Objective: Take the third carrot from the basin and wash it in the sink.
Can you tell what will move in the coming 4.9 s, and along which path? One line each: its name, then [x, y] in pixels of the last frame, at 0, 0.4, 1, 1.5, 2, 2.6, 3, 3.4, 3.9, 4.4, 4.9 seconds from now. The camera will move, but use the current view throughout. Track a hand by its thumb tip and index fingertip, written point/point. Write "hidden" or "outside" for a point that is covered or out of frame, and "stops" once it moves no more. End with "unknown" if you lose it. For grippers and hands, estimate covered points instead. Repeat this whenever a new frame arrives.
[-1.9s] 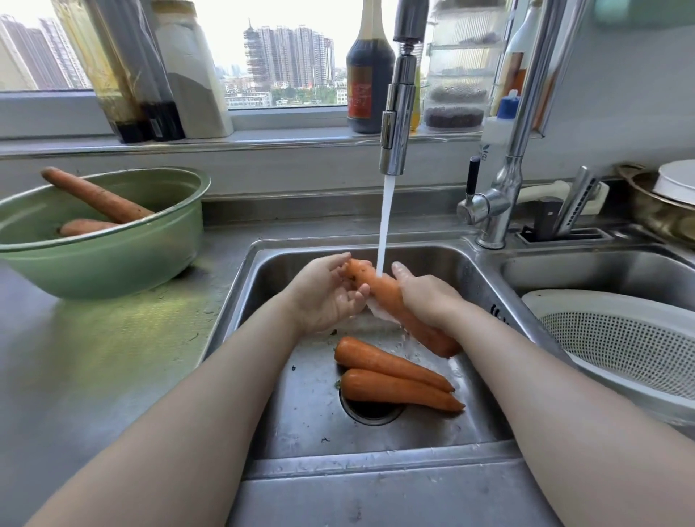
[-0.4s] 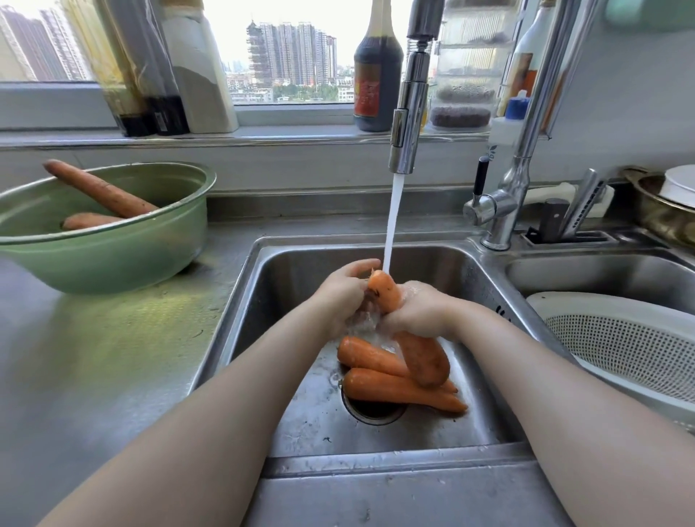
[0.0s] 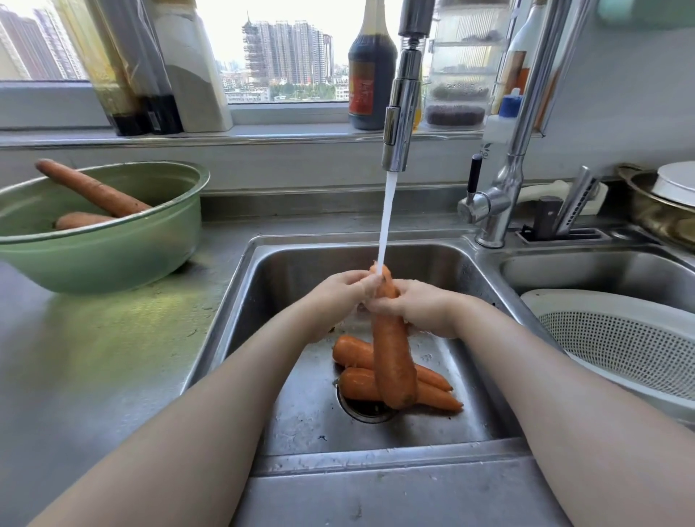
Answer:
large orange carrot with dark spots: [391, 339] [389, 344] [385, 344] [370, 341] [351, 347] [371, 340] [364, 334] [362, 327] [352, 329] [361, 335] [366, 324]
left hand: [380, 276]/[387, 281] [374, 279]/[377, 272] [380, 302]/[385, 277] [387, 317]/[380, 293] [365, 316]/[371, 320] [379, 300]/[385, 306] [372, 292]/[379, 293] [364, 278]/[381, 295] [365, 274]/[374, 294] [377, 287]/[371, 293] [361, 270]/[377, 276]
right hand: [363, 300]/[360, 300] [365, 283]/[353, 290] [370, 280]/[349, 290] [381, 286]/[363, 288] [374, 294]/[361, 285] [375, 282]/[362, 272] [371, 276]/[360, 263] [375, 281]/[360, 263] [380, 276]/[360, 273] [377, 291]/[357, 277] [372, 276]/[364, 294]

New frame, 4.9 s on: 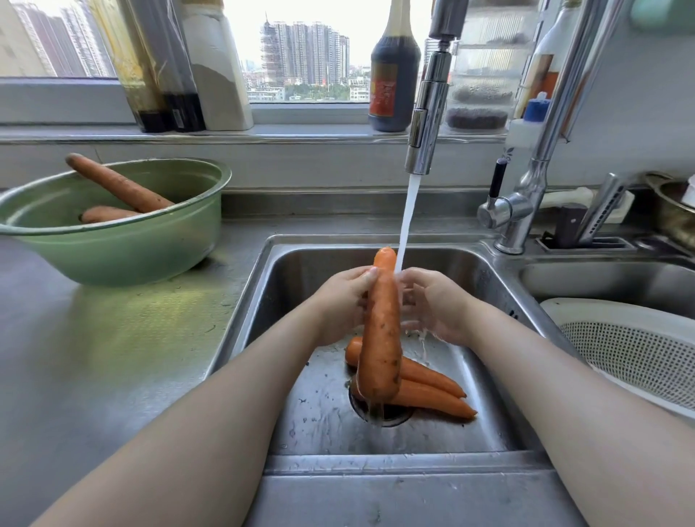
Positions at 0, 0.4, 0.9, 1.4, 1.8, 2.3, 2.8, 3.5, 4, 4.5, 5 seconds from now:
large orange carrot with dark spots: [381, 327] [396, 330] [399, 327] [407, 329] [397, 318] [395, 311] [388, 307] [380, 296] [395, 299] [391, 293] [385, 295]
left hand: [378, 272]/[394, 279] [374, 279]/[383, 267] [381, 266]/[385, 258] [382, 262]/[389, 270] [362, 254]/[361, 261] [366, 245]/[358, 253] [361, 241]/[348, 252] [349, 254]/[378, 265] [382, 267]/[385, 260] [387, 270]/[380, 258] [381, 270]/[377, 256]
right hand: [389, 279]/[380, 296] [383, 281]/[366, 296] [384, 275]/[364, 303] [386, 277]/[370, 305] [382, 285]/[370, 307] [397, 296]/[380, 306] [379, 300]/[371, 297] [381, 279]/[373, 279] [389, 287]/[378, 300] [395, 288]/[380, 294] [390, 294]/[376, 297]

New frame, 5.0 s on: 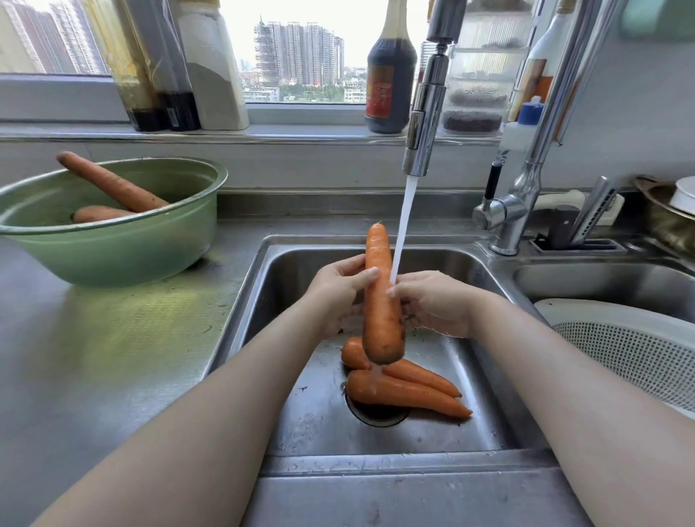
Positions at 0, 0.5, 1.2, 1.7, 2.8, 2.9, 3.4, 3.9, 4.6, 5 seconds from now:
large orange carrot with dark spots: [381, 296] [377, 296] [386, 295] [362, 287] [377, 278] [383, 284] [397, 301] [382, 313] [379, 316] [394, 314]
left hand: [377, 271]/[373, 257] [375, 267]/[374, 259] [392, 263]/[380, 255] [349, 260]/[344, 266] [353, 268]/[349, 268] [361, 285]/[359, 277] [378, 273]/[371, 273] [365, 246]/[367, 255] [380, 242]/[370, 251] [385, 244]/[377, 253]
right hand: [387, 295]/[373, 297] [385, 296]/[369, 296] [387, 292]/[372, 287] [400, 280]/[393, 281] [408, 274]/[410, 261] [406, 283]/[414, 259] [389, 308]/[393, 310] [372, 291]/[362, 303] [380, 296]/[370, 303] [390, 292]/[377, 294]

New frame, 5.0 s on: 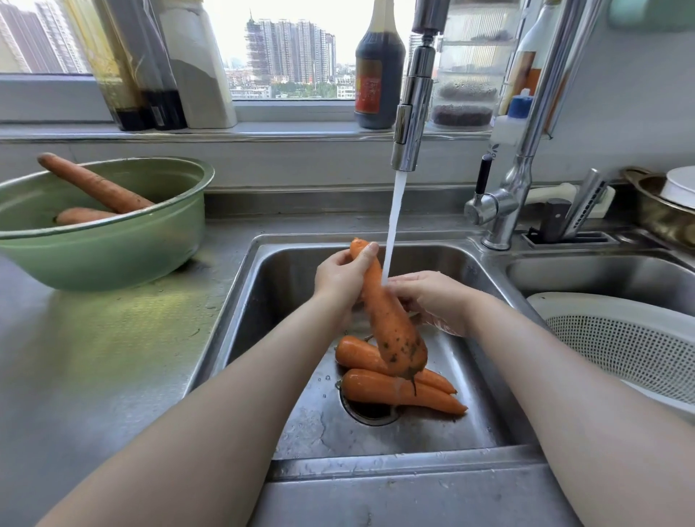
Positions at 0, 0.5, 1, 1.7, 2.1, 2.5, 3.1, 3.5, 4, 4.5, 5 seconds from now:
large orange carrot with dark spots: [387, 312] [394, 319] [390, 322] [410, 347] [413, 335] [406, 323] [362, 319] [366, 309] [385, 296] [367, 294] [370, 296]
left hand: [376, 241]/[369, 251] [379, 271]/[389, 259] [381, 262]/[395, 259] [373, 295]/[380, 279] [371, 293]/[382, 270] [381, 281]/[396, 272] [351, 255]/[376, 273] [336, 237]/[372, 260] [380, 285]/[379, 284] [354, 282]/[360, 300] [354, 269]/[363, 293]
right hand: [382, 290]/[370, 292] [370, 281]/[362, 281] [376, 302]/[364, 295] [387, 323]/[375, 323] [386, 316]/[375, 314] [385, 282]/[373, 289] [381, 298]/[357, 288] [375, 294]/[375, 287] [373, 276]/[380, 286] [381, 292]/[386, 307] [386, 326]/[375, 296]

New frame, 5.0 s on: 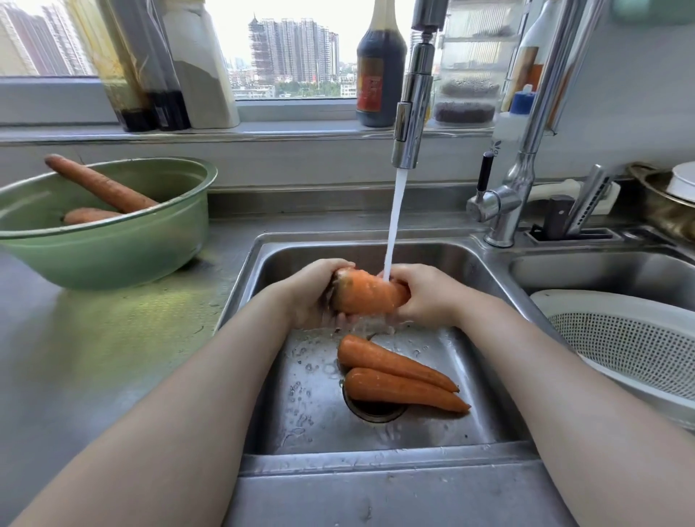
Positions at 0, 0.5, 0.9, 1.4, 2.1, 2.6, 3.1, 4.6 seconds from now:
large orange carrot with dark spots: [372, 293] [398, 317] [398, 314] [406, 314] [400, 323] [410, 326] [411, 339] [386, 345]
left hand: [356, 267]/[365, 291] [383, 271]/[390, 256] [382, 252]/[389, 257] [368, 250]/[370, 274] [386, 276]/[379, 262] [387, 274]/[396, 276] [394, 291]/[384, 281] [411, 321]/[384, 262]
right hand: [388, 324]/[377, 294] [383, 326]/[374, 299] [393, 330]/[373, 297] [401, 317]/[378, 279] [388, 275]/[368, 271] [394, 264]/[373, 272] [382, 268]/[366, 285] [388, 261]/[385, 273]

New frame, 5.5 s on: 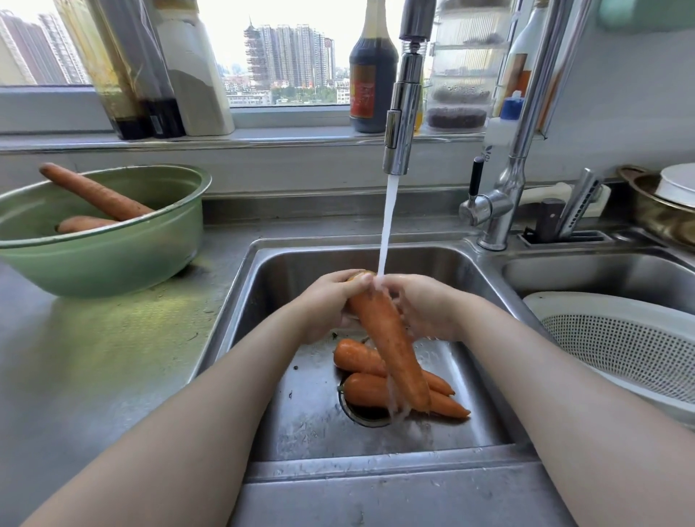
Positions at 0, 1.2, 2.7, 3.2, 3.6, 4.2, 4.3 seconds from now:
large orange carrot with dark spots: [390, 341] [387, 345] [380, 339] [375, 340] [379, 344] [368, 349] [365, 343]
left hand: [372, 281]/[375, 281] [361, 269]/[363, 286] [371, 263]/[373, 273] [365, 270]/[371, 277] [371, 275]/[378, 276] [376, 278]/[372, 283] [374, 268]/[372, 280]
right hand: [374, 281]/[366, 300] [372, 303]/[358, 311] [377, 283]/[365, 300] [368, 286]/[361, 299] [375, 302]/[369, 312] [377, 304]/[370, 306] [381, 296]/[369, 300]

